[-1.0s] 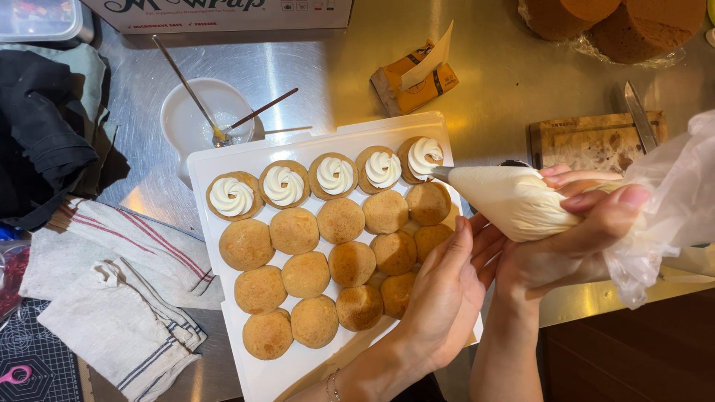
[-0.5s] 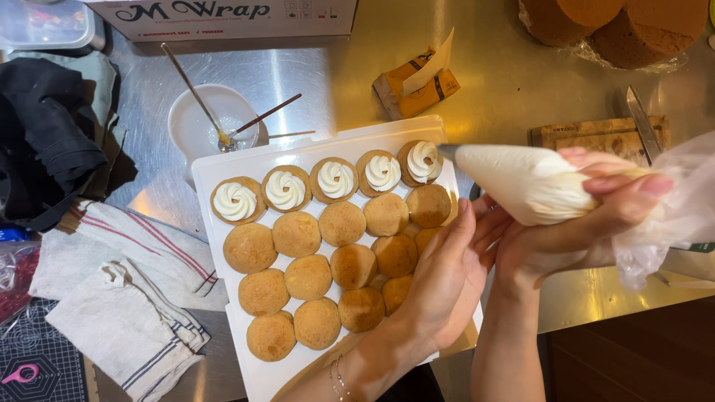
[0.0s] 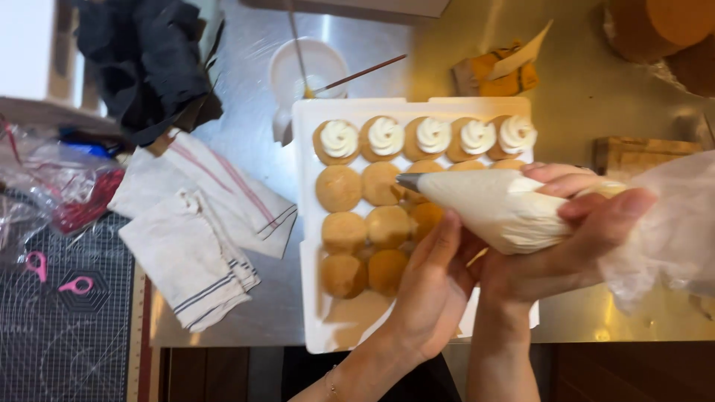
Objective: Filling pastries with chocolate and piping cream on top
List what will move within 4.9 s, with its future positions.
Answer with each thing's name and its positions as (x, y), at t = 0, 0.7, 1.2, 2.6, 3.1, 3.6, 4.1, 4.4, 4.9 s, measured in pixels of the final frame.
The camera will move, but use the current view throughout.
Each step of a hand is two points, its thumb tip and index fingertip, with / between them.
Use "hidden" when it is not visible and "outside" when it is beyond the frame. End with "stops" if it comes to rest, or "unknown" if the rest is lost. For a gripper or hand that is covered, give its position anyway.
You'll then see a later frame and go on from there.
piping bag of white cream: (536, 212) (427, 216) (406, 221) (442, 244) (428, 269) (413, 265) (406, 287) (417, 295) (432, 279)
left hand: (451, 215)/(483, 202) (382, 212)/(420, 197) (368, 215)/(408, 200) (387, 233)/(425, 213) (388, 250)/(420, 239) (374, 248)/(412, 238) (367, 268)/(404, 255) (376, 275)/(415, 261) (388, 260)/(425, 246)
right hand: (642, 209)/(570, 222) (495, 211)/(454, 226) (473, 226)/(437, 236) (531, 269)/(492, 253) (498, 281)/(461, 277) (488, 288)/(448, 281) (475, 306)/(442, 302) (486, 316)/(451, 311) (512, 314)/(469, 297)

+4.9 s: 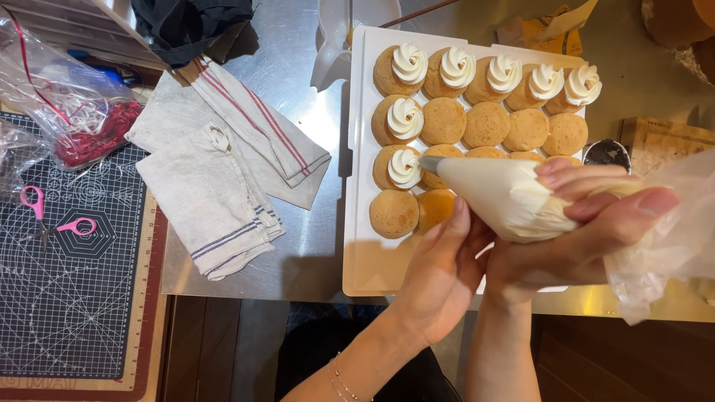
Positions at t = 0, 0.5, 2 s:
piping bag of white cream: (545, 201) (539, 257) (530, 282)
left hand: (460, 202)/(497, 192) (452, 247)/(488, 239) (444, 262)/(489, 249)
right hand: (668, 219)/(580, 223) (657, 275)/(572, 275) (636, 301)/(560, 303)

